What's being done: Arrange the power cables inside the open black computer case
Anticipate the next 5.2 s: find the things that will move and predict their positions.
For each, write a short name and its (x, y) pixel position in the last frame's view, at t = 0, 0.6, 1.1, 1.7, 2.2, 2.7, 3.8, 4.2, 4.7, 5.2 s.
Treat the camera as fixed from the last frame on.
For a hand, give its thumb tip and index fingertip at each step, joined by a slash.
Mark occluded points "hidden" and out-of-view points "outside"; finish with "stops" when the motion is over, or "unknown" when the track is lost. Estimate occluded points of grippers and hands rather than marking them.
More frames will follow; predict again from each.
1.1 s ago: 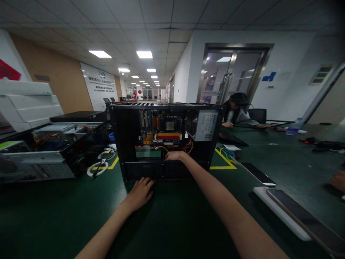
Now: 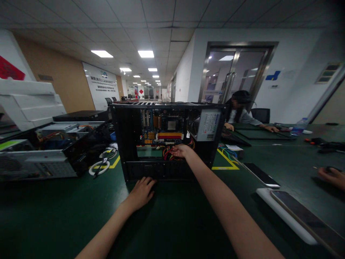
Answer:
multicolored power cable bundle: (171, 153) (171, 153) (171, 153) (171, 152) (172, 154) (182, 154) (182, 153) (182, 153) (182, 150) (182, 150)
right hand: (174, 148)/(174, 146) (174, 148)/(174, 147) (174, 147)/(174, 146) (174, 147)/(173, 146) (173, 149)/(173, 148) (189, 150)/(187, 150) (200, 170)/(192, 162) (186, 155)/(181, 155) (167, 156)/(164, 158) (167, 164)/(166, 164)

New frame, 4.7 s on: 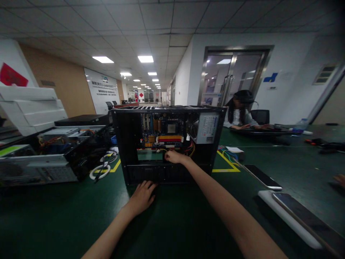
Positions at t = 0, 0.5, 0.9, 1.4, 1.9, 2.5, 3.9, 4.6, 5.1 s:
multicolored power cable bundle: (183, 153) (183, 153) (183, 153) (183, 154) (183, 153) (173, 156) stops
right hand: (168, 159)/(165, 161) (168, 167)/(167, 167) (167, 168)/(168, 170) (168, 168)/(170, 170) (168, 164)/(168, 164) (171, 150)/(172, 150) (174, 149)/(174, 148) (174, 150)/(173, 148) (173, 152)/(173, 151)

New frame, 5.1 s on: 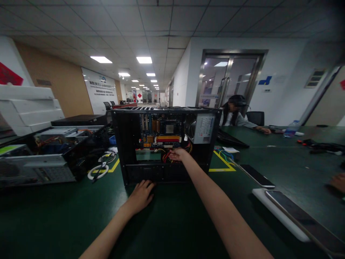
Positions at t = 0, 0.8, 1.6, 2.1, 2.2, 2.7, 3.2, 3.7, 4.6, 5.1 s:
multicolored power cable bundle: (170, 156) (181, 156) stops
right hand: (171, 152)/(171, 151) (186, 160)/(182, 159) (200, 172)/(194, 164) (200, 172)/(194, 164) (200, 172)/(194, 164) (192, 163)/(188, 162) (169, 156)/(167, 158) (165, 163)/(165, 164) (165, 167)/(166, 168) (164, 159)/(164, 159)

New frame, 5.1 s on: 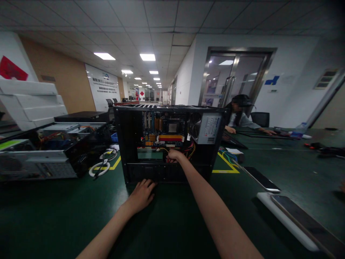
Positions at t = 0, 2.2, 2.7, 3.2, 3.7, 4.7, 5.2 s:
multicolored power cable bundle: (182, 154) (172, 155) (172, 154) (172, 155) (172, 155) (183, 155) (183, 155)
right hand: (166, 158)/(166, 159) (174, 149)/(172, 147) (175, 149)/(173, 147) (174, 149)/(174, 148) (173, 149)/(173, 148) (194, 160)/(191, 160) (199, 168)/(194, 164)

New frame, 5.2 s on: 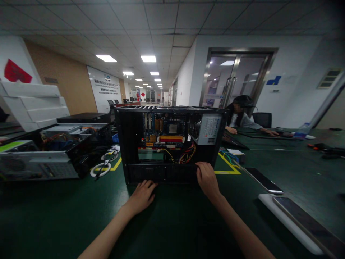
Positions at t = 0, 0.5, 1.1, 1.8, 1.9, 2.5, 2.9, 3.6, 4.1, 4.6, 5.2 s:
multicolored power cable bundle: (184, 156) (184, 156) (183, 156) (184, 154) (184, 154) (184, 154) (184, 154) (177, 158) (172, 156) stops
right hand: (199, 169)/(195, 165) (200, 171)/(194, 165) (183, 158)/(180, 158) (167, 165)/(167, 166) (168, 165)/(166, 166) (167, 168)/(167, 171) (168, 168)/(169, 171) (173, 158)/(175, 159) (175, 151)/(175, 150) stops

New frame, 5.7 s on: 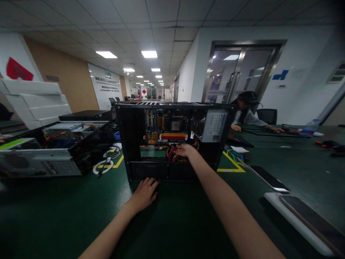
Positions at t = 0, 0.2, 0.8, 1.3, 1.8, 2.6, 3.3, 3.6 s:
multicolored power cable bundle: (174, 153) (174, 153) (176, 154) (186, 155) stops
right hand: (177, 147)/(177, 145) (177, 147)/(177, 145) (177, 148)/(176, 149) (193, 152)/(190, 152) (202, 167)/(197, 162) (204, 170)/(198, 161) (178, 153)/(175, 154) (171, 158)/(169, 159)

